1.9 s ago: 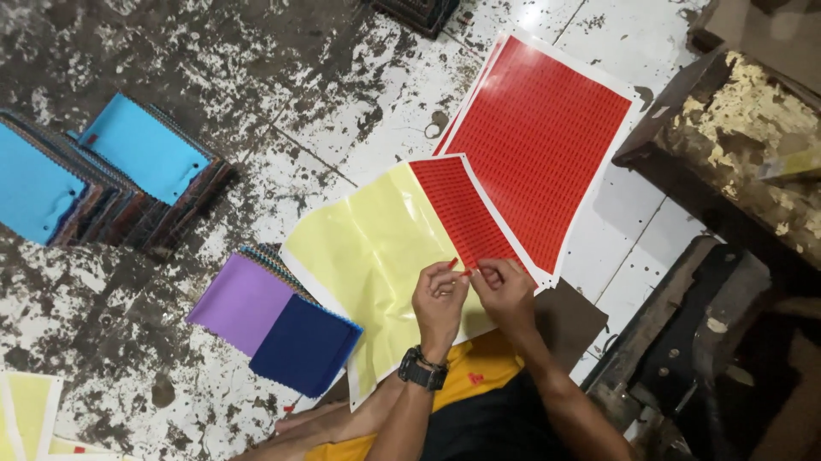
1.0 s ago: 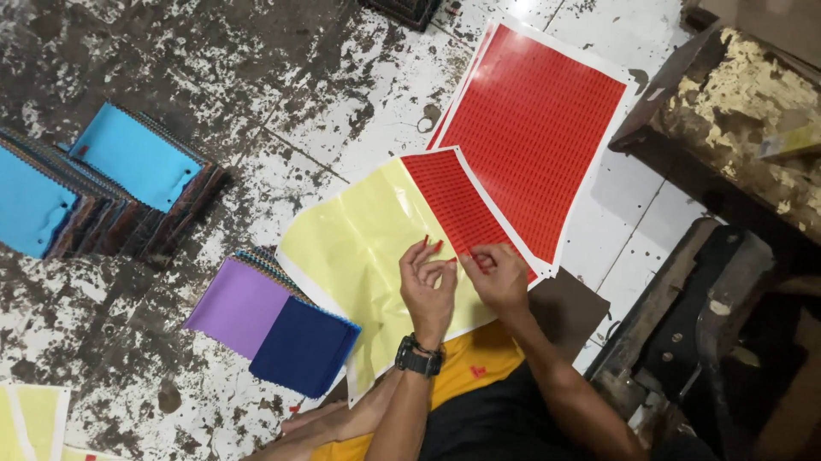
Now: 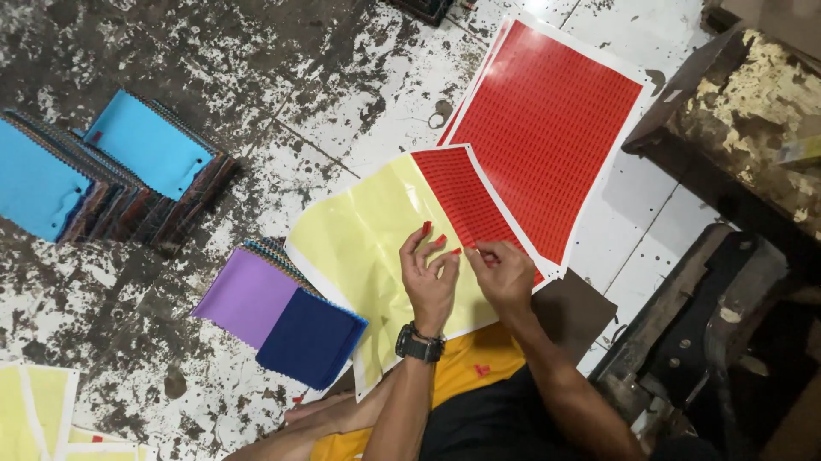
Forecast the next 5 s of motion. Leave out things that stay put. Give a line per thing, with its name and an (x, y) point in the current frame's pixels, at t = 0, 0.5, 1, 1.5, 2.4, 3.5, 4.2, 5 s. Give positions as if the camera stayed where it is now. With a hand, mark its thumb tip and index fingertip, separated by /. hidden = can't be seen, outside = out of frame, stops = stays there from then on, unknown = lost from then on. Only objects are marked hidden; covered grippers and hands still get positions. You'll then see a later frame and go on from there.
fabric swatch book: (280, 315) (280, 315) (280, 315) (280, 315) (280, 315) (280, 315) (291, 331) (290, 323)
yellow backing sheet partly covered with red stickers: (407, 248) (405, 249) (407, 250) (403, 250) (413, 251) (413, 266) stops
small red sticker: hidden hidden hidden hidden hidden (212, 404) (206, 326) (199, 328)
left hand: (460, 254)/(424, 231) (410, 246)/(414, 226) (408, 249)/(410, 232) (399, 248)/(406, 227) (402, 248)/(410, 228) (158, 440)/(211, 399) (203, 379)/(199, 361) (199, 354)/(192, 329)
right hand: (467, 254)/(475, 249) (431, 290)/(439, 286) (466, 247)/(476, 239) (431, 296)/(437, 291) (463, 239)/(472, 233) (239, 387)/(230, 385) (215, 323)/(217, 315) (214, 294)/(212, 297)

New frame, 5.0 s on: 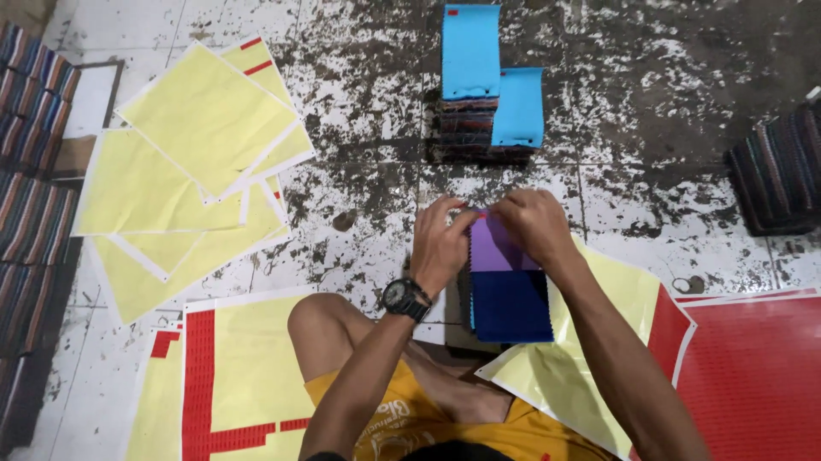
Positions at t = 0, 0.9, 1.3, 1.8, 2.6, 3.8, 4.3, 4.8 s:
left hand: (458, 226)/(477, 211) (455, 232)/(470, 208) (452, 225)/(468, 210) (460, 220)/(481, 215) (461, 231)/(476, 206) (450, 213)/(467, 195) (444, 213)/(462, 201) (456, 215)/(465, 196)
right hand: (499, 210)/(496, 210) (492, 232)/(489, 225) (494, 224)/(492, 221) (501, 217)/(499, 198) (497, 234)/(493, 231) (500, 209)/(508, 213) (503, 204)/(508, 213) (497, 252)/(502, 241)

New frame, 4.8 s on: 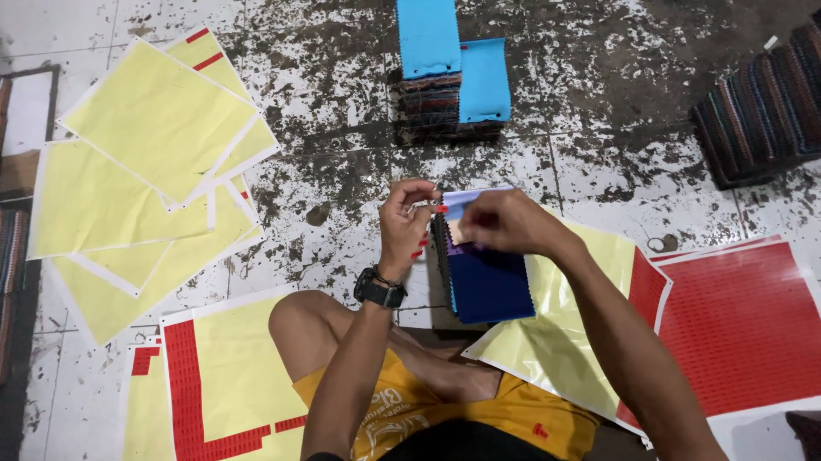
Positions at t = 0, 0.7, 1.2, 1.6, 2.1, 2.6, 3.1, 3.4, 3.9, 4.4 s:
small red sticker: (441, 209) (457, 202) (457, 200) (456, 201) (456, 201) (456, 201) hidden hidden hidden hidden
small red sticker: hidden hidden hidden hidden hidden (429, 228) (430, 225) (452, 229) (459, 205) (461, 204)
small red sticker: hidden hidden hidden hidden hidden (426, 235) (429, 234) (449, 238) hidden hidden
small red sticker: (416, 255) hidden hidden hidden (424, 247) (421, 247) (424, 245) (442, 249) hidden hidden
left hand: (426, 206)/(432, 186) (424, 210)/(437, 193) (437, 206)/(455, 200) (424, 211)/(443, 200) (434, 203)/(439, 188) (436, 204)/(438, 189) (438, 191)/(443, 181) (457, 185)/(456, 176) (425, 205)/(428, 198) (441, 211)/(456, 205)
right hand: (469, 239)/(473, 228) (469, 211)/(466, 208) (465, 209)/(466, 206) (477, 192)/(475, 199) (470, 194)/(479, 202) (466, 199)/(472, 199) (469, 243)/(473, 230) (463, 230)/(459, 229) (468, 212)/(467, 211) (477, 203)/(474, 189)

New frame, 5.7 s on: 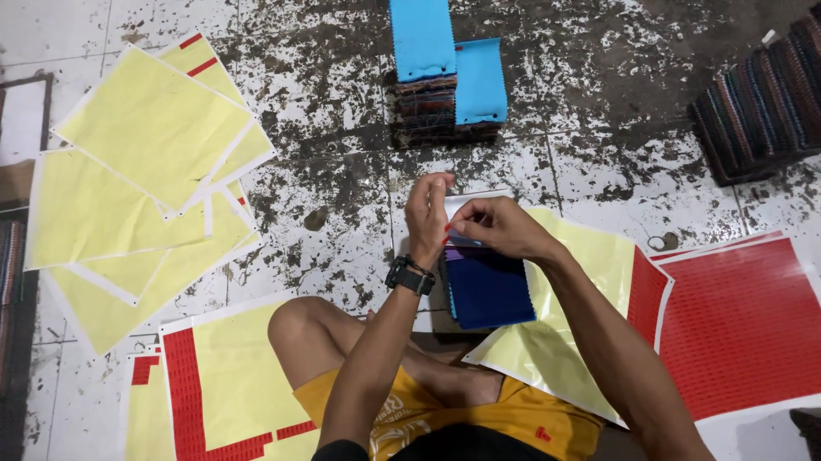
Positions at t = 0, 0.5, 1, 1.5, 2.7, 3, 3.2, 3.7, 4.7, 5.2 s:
small red sticker: (449, 228) (452, 214) (453, 202) (455, 196) hidden hidden hidden hidden hidden hidden
small red sticker: (445, 241) (437, 224) hidden hidden (448, 230) (452, 224) hidden hidden (455, 199) (456, 196)
left hand: (440, 178)/(454, 177) (423, 179)/(425, 175) (405, 184)/(405, 177) (431, 201)/(447, 200) (440, 172)/(455, 171) (440, 172)/(452, 173) (436, 171)/(448, 173) (432, 173)/(446, 176) (423, 205)/(431, 202) (431, 205)/(452, 199)
right hand: (458, 230)/(455, 228) (458, 222)/(456, 220) (462, 209)/(462, 209) (460, 203)/(463, 203) (462, 235)/(457, 231) (459, 235)/(457, 232) (460, 236)/(458, 232) (458, 238)/(457, 234) (465, 206)/(467, 207) (475, 199)/(473, 192)

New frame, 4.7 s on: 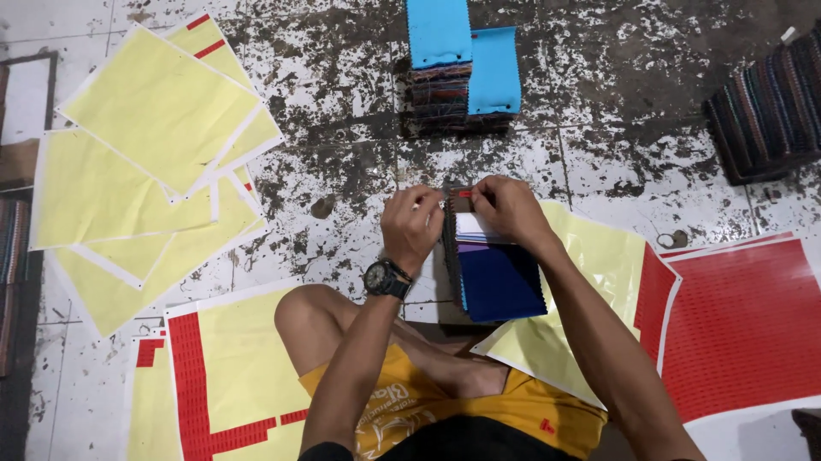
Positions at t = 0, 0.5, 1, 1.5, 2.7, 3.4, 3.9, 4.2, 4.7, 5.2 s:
yellow backing sheet partly covered with red stickers: (589, 307) (589, 307) (589, 307) (589, 307) (589, 307) (589, 307) (589, 307) (589, 307) (556, 295) (558, 291)
left hand: (432, 198)/(440, 196) (440, 199)/(462, 193) (452, 198)/(464, 186) (452, 197)/(462, 204) (462, 211)/(462, 203) (465, 213)/(464, 201) (466, 213)/(468, 201) (479, 208)/(484, 199) (618, 328)/(625, 316) (613, 323)/(617, 314)
right hand: (475, 200)/(477, 201) (485, 194)/(484, 186) (488, 196)/(491, 199) (483, 235)/(491, 220) (507, 294)/(502, 268) (492, 317)/(479, 279) (479, 320)/(472, 276) (516, 314)/(538, 265) (618, 322)/(625, 326) (619, 322)/(629, 324)

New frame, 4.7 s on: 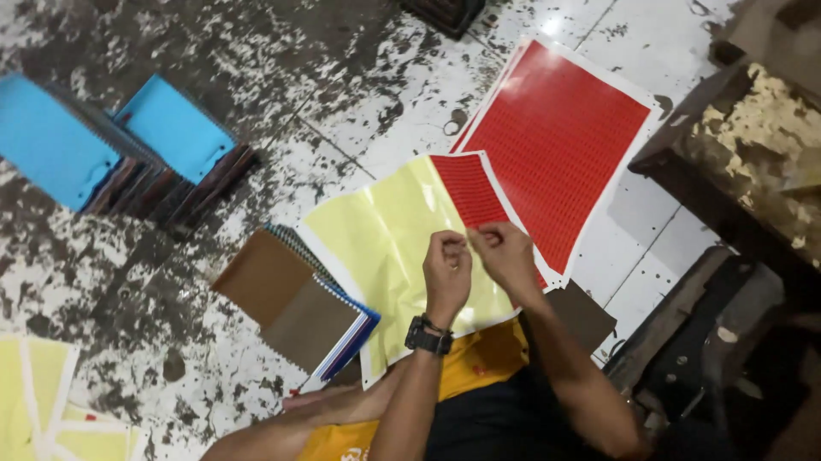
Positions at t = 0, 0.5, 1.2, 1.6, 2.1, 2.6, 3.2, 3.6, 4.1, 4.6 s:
left hand: (464, 254)/(461, 240) (461, 250)/(459, 239) (458, 246)/(456, 245) (463, 245)/(444, 221) (456, 257)/(434, 236) (458, 235)/(428, 205) (450, 230)/(424, 205) (458, 232)/(425, 197) (448, 226)/(413, 198) (398, 211)/(398, 199)
right hand: (469, 239)/(479, 233) (469, 239)/(477, 233) (468, 239)/(474, 234) (467, 243)/(469, 237) (464, 236)/(471, 231) (475, 231)/(469, 225) (460, 231)/(471, 225) (469, 237)/(461, 229) (462, 228)/(467, 225) (419, 253)/(440, 225)

